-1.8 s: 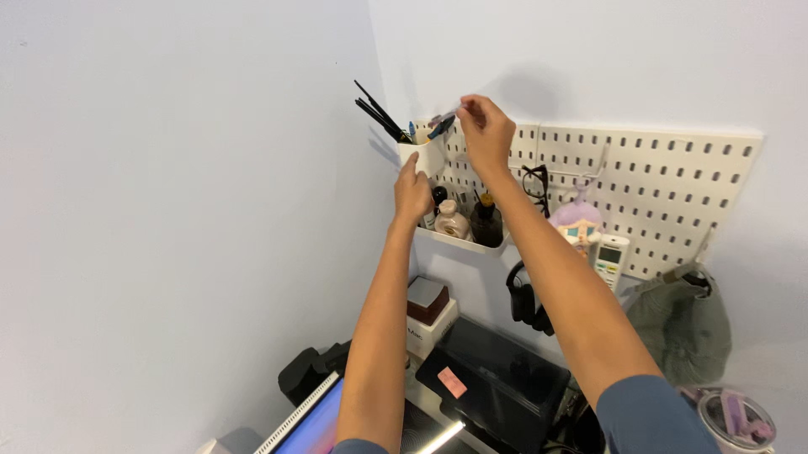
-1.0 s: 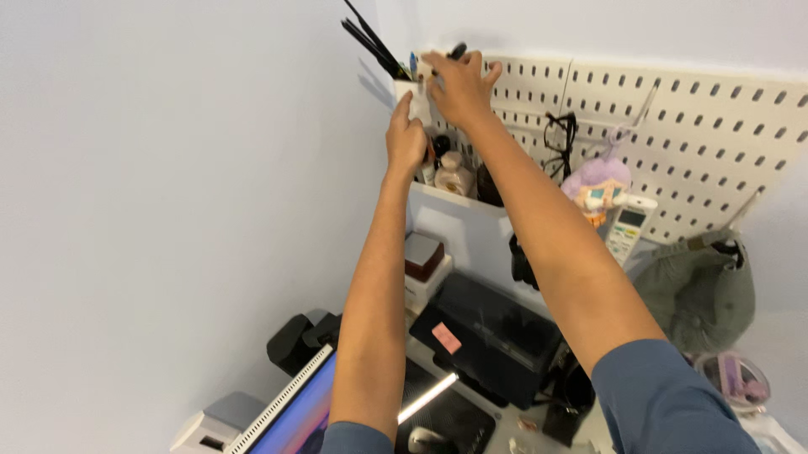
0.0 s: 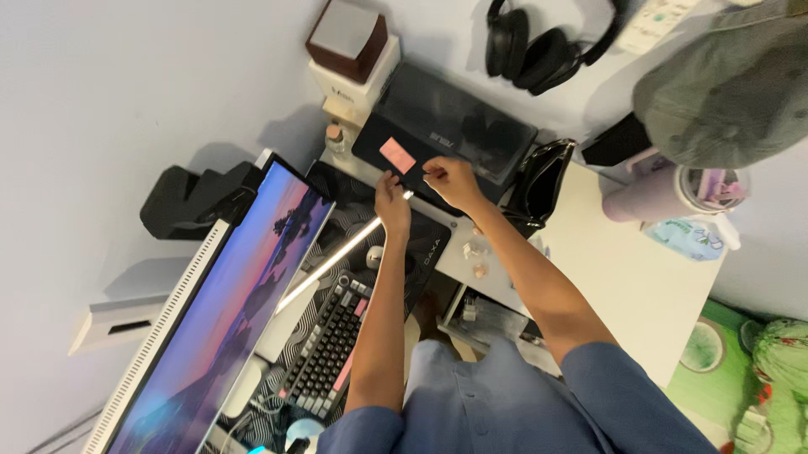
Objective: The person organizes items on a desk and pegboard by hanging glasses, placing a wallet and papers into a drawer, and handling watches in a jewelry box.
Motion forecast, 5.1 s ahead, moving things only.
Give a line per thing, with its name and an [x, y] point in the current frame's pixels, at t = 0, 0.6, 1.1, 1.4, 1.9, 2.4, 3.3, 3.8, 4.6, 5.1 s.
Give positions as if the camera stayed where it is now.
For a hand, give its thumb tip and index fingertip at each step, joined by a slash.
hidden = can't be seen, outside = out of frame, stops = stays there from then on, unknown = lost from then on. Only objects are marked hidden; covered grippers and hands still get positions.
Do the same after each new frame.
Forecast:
small pink packet: [396, 155] [392, 156] [398, 146] [419, 100] outside outside hidden hidden hidden hidden
left hand: [397, 186]/[390, 172] [377, 183]/[372, 172] [385, 151]/[384, 144] [404, 114]/[401, 109] outside outside outside outside [431, 239]/[435, 233] [468, 239]/[469, 227]
right hand: [424, 176]/[425, 166] [402, 173]/[406, 153] [417, 150]/[401, 126] [439, 103]/[437, 60] outside outside outside outside [459, 255]/[452, 244] [529, 247]/[536, 238]

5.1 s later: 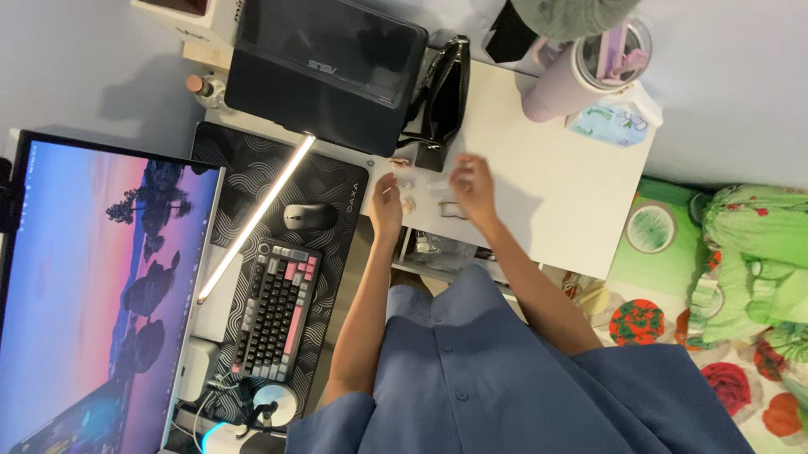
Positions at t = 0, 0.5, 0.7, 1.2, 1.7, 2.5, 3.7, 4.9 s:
black handbag: [442, 101] [456, 79] [457, 68] [453, 74] [450, 80] [477, 116] hidden hidden
purple square compact: hidden hidden hidden hidden [448, 111] [459, 196] [421, 297] [432, 283]
white drawer with papers: [448, 259] [448, 259] [448, 259] [448, 259] [448, 259] [448, 259] [465, 273] hidden
left hand: [394, 187]/[392, 174] [437, 134]/[430, 115] [450, 130]/[437, 109] [442, 139]/[433, 116] [443, 140]/[433, 106] [467, 202]/[455, 188] [421, 294]/[419, 292] [431, 279]/[428, 276]
right hand: [453, 174]/[457, 162] [444, 124]/[442, 112] [443, 124]/[438, 111] [439, 121]/[440, 110] [451, 112]/[454, 99] [510, 185]/[493, 183] [477, 293]/[471, 290] [497, 249]/[488, 246]

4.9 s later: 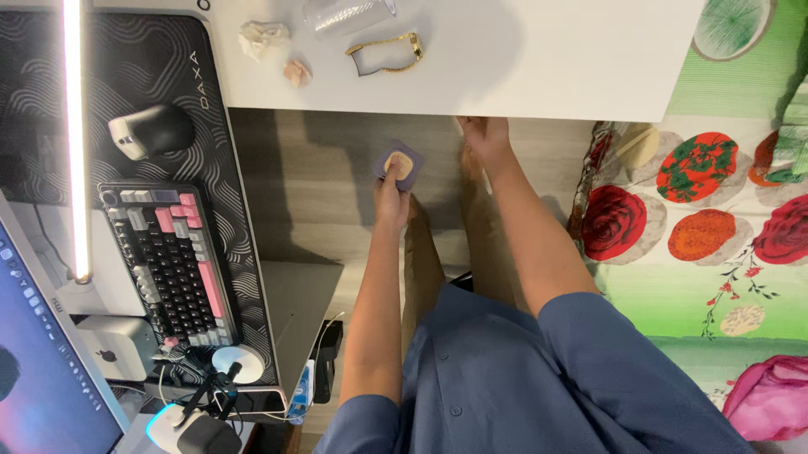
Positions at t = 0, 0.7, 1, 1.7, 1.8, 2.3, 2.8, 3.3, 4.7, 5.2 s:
purple square compact: [398, 166] [392, 184] [370, 203] [381, 231] [387, 235] [436, 238] [436, 203] [423, 200] stops
white drawer with cosmetics: hidden [472, 124] [466, 147] [471, 182] [471, 187] [458, 186] stops
left hand: [392, 161]/[394, 159] [386, 182]/[391, 178] [361, 209]/[363, 199] [354, 256]/[365, 241] [370, 263]/[372, 247] [450, 295]/[420, 264] [384, 264]/[373, 244] [387, 262]/[378, 241] outside [223, 16]/outside
right hand: [488, 89]/[474, 89] [471, 147]/[475, 135] [430, 232]/[421, 223] [444, 276]/[446, 262] [443, 283]/[447, 267] [437, 254]/[444, 229] [438, 221]/[454, 199] [426, 220]/[439, 198] outside outside

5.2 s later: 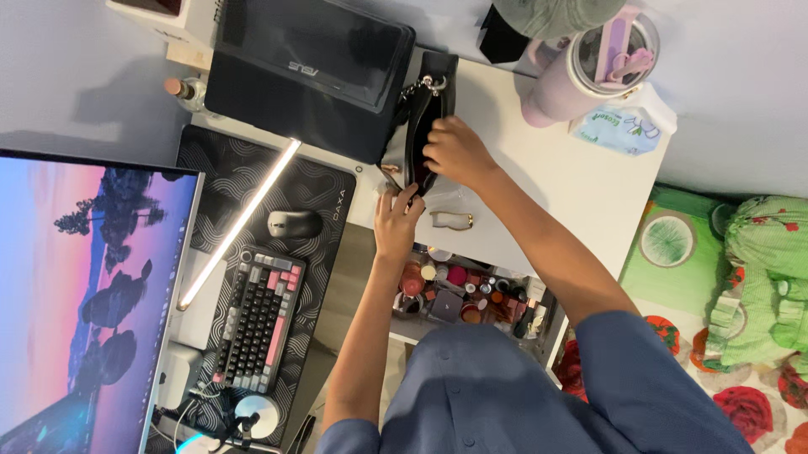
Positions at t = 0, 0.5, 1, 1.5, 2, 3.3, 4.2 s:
black handbag: [427, 124] [428, 128] [419, 128] [426, 141] stops
red lipstick tube: hidden hidden [440, 145] [473, 248] [444, 313] [422, 322] [419, 315]
left hand: [414, 205]/[417, 201] [416, 206]/[416, 201] [412, 208]/[415, 201] [419, 231]/[416, 195] [433, 331]/[429, 311] [413, 356]/[404, 333] [414, 354]/[405, 331]
right hand: [430, 168]/[432, 160] [425, 170]/[421, 163] [450, 156]/[449, 147] [491, 254]/[491, 236] [462, 318]/[461, 296] [421, 326]/[425, 316] [417, 316]/[423, 308]

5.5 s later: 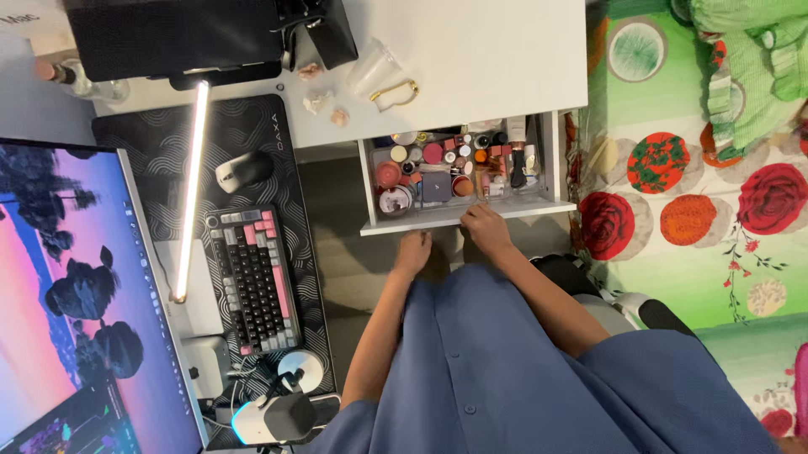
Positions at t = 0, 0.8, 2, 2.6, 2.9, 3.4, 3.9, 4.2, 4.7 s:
white drawer with cosmetics: [465, 174] [448, 139] hidden hidden hidden hidden hidden hidden hidden
gold watch with white dial: [394, 95] [394, 95] [389, 105] [169, 81] [79, 76] [28, 64] [50, 69] [67, 69] [70, 74]
left hand: [429, 234]/[424, 235] [415, 149]/[418, 142] [362, 129]/[369, 125] [100, 92]/[108, 77] outside outside outside outside outside
right hand: [467, 223]/[466, 221] [448, 132]/[441, 127] [390, 99]/[387, 87] [98, 93]/[52, 63] outside outside outside outside outside

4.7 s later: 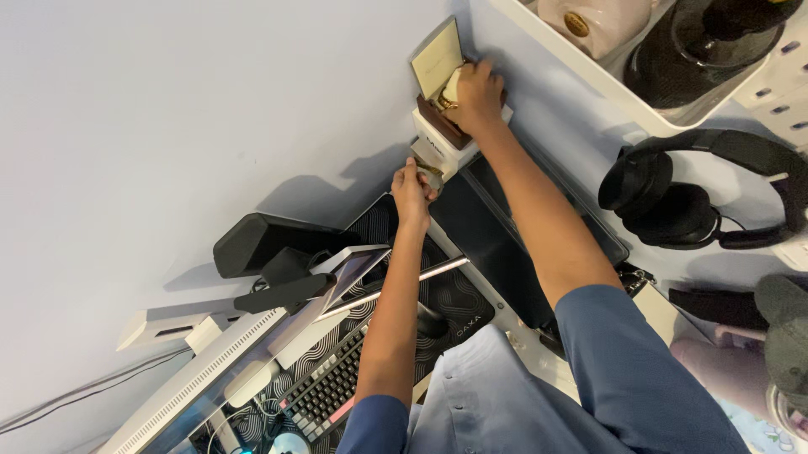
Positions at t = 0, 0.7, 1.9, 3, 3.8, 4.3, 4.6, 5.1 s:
gold watch with white dial: [428, 177] [458, 205] [502, 261] [503, 285] [477, 277] [463, 264] stops
cream cushion with rose-gold watch: [453, 88] [466, 168] [442, 259] [451, 272] [458, 289] [447, 285] stops
left hand: [410, 158]/[418, 168] [431, 172]/[466, 175] [438, 271]/[439, 249] [455, 288]/[447, 260] [461, 306]/[463, 273] [455, 300]/[449, 265] [448, 294]/[447, 269] [439, 292]/[446, 265]
right hand: [448, 112]/[467, 70] [470, 163]/[481, 135] [508, 286]/[506, 271] [513, 303]/[500, 301] [477, 288]/[472, 278] [478, 295]/[468, 270] [479, 320]/[481, 303] [477, 317]/[486, 308]

